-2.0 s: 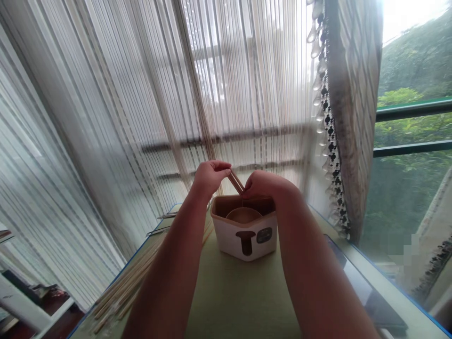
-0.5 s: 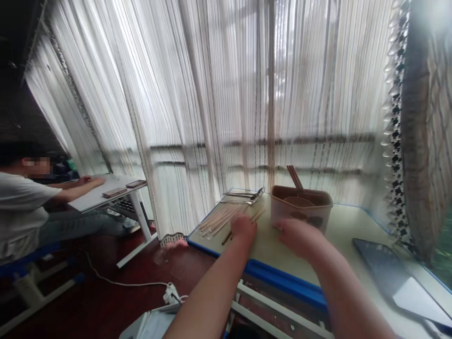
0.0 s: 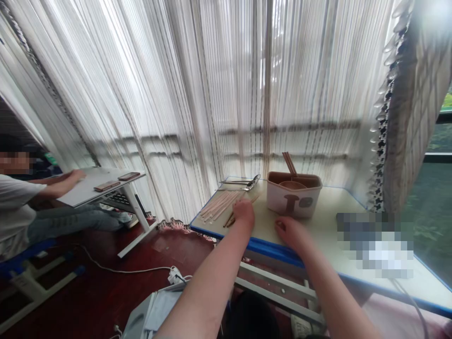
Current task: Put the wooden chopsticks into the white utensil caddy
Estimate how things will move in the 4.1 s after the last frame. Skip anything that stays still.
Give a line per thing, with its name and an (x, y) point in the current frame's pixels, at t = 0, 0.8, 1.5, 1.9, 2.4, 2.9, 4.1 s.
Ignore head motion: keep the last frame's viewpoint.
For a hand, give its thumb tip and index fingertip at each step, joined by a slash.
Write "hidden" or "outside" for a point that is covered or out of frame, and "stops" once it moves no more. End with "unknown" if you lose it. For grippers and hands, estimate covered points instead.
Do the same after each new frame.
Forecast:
wooden chopstick: hidden hidden (248, 190) (253, 195) (264, 198) (260, 195) (268, 198)
left hand: (246, 205)/(247, 204) (246, 200)/(245, 200) (247, 196)/(246, 195) (258, 199)/(258, 194) (263, 202)/(266, 198) (256, 197)/(253, 191) (269, 203)/(270, 206)
right hand: (277, 225)/(275, 223) (277, 226)/(276, 224) (278, 226)/(276, 223) (280, 223)/(277, 221) (295, 214)/(300, 203) (283, 217)/(279, 215) (281, 217)/(277, 217)

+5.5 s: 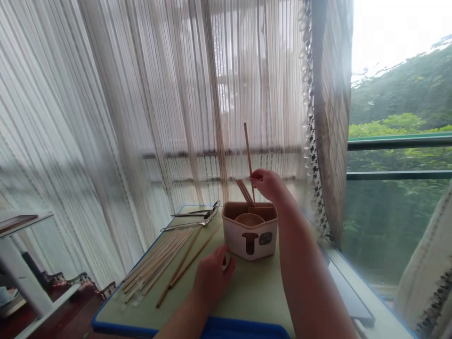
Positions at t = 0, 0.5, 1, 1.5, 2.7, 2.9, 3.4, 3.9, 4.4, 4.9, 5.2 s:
wooden chopstick: (249, 163) (247, 178) (250, 182) (250, 186) (250, 191) stops
wooden chopstick: (197, 254) (197, 254) (197, 254) (197, 254) (197, 254) (197, 254) (197, 254) (197, 254) (197, 254) (197, 254) (209, 254)
left hand: (231, 257)/(231, 253) (228, 256)/(228, 250) (228, 255)/(228, 253) (228, 255)/(228, 255) (228, 254)/(227, 259) (228, 254)/(227, 259) (227, 254)/(228, 258) (227, 254)/(227, 259) (224, 252)/(223, 256) (206, 256)/(205, 251) (202, 256)/(204, 253)
right hand: (251, 178)/(249, 179) (258, 199)/(256, 197) (259, 204)/(258, 202) (260, 208)/(257, 204) (256, 207)/(254, 204) (248, 196)/(249, 196) (247, 190)/(247, 195) (242, 186)/(244, 191) (247, 180)/(249, 172) (237, 272)/(233, 257) (235, 289)/(229, 274)

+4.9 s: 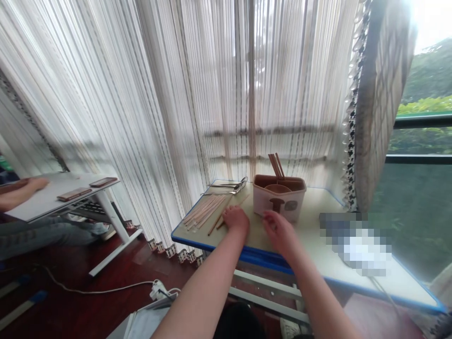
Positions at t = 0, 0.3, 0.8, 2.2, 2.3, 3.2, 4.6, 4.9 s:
wooden chopstick: (231, 215) (236, 218) (235, 210) (255, 208) (257, 209) (243, 207) (266, 157) (282, 145)
left hand: (239, 212)/(238, 210) (236, 212)/(237, 211) (232, 211)/(235, 211) (246, 210)/(252, 205) (246, 210)/(253, 206) (232, 204)/(225, 194) unknown
right hand: (267, 221)/(263, 212) (263, 234)/(258, 225) (265, 232)/(260, 225) (278, 219)/(276, 213) (280, 217)/(278, 213) (274, 228)/(271, 230) (292, 179)/(288, 181) (292, 166)/(290, 169)

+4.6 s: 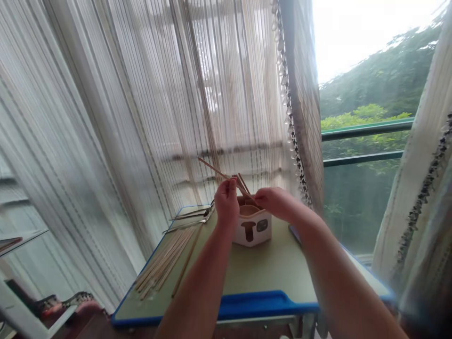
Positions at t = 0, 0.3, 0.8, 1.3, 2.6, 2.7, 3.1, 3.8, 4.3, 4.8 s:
wooden chopstick: (230, 180) (243, 166) (241, 162) (242, 167) (245, 177) (247, 181) (244, 182) (245, 182) (249, 183) (248, 184)
right hand: (257, 201)/(254, 202) (255, 186)/(254, 189) (253, 190)/(252, 190) (254, 191)/(252, 192) (255, 195)/(253, 194) (254, 194)/(252, 194) (249, 193)/(250, 194) (248, 191)/(252, 193) (254, 192)/(255, 193) (242, 201)/(240, 193)

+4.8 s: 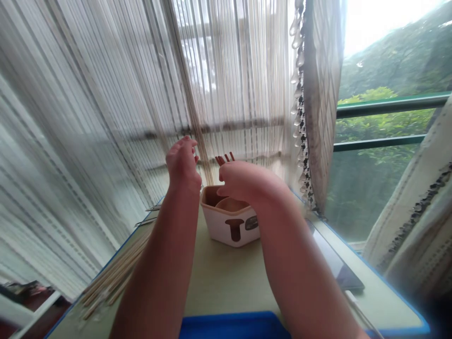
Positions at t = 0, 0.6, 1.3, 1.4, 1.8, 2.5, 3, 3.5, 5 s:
wooden chopstick: hidden (152, 258) (155, 257) (154, 261) (161, 260) (171, 254) (177, 265) (169, 266) (194, 170)
left hand: (195, 143)/(192, 138) (167, 261)/(167, 247) (149, 270)/(158, 263) (149, 269)/(158, 260) (147, 269)/(155, 259) (157, 264)/(168, 250) (166, 259)/(176, 251) (145, 253)/(151, 247) (184, 165)/(190, 161)
right hand: (223, 194)/(222, 182) (191, 272)/(196, 255) (210, 268)/(210, 261) (213, 264)/(214, 259) (216, 261)/(216, 253) (217, 257)/(218, 249) (207, 276)/(205, 271) (200, 282)/(203, 281) (223, 210)/(226, 211)

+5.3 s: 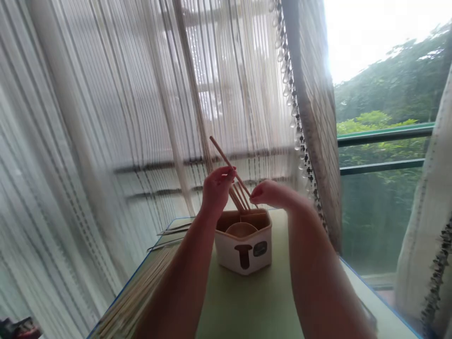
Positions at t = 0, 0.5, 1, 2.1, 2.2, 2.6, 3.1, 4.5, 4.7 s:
wooden chopstick: (234, 172) (239, 177) (245, 189) (247, 202) (247, 200) (250, 199) (248, 198) (247, 203) (247, 203)
left hand: (236, 174)/(236, 171) (242, 181)/(241, 177) (243, 185)/(236, 176) (252, 189)/(246, 184) (250, 186)/(244, 183) (246, 196)/(245, 190) (252, 201)/(247, 195) (193, 297)/(175, 276) (198, 294)/(183, 272)
right hand: (251, 204)/(251, 204) (251, 206)/(250, 206) (255, 210)/(255, 208) (248, 209)/(248, 210) (249, 208)/(248, 209) (251, 211)/(250, 210) (250, 210)/(248, 209) (229, 324)/(227, 285) (234, 322)/(231, 294)

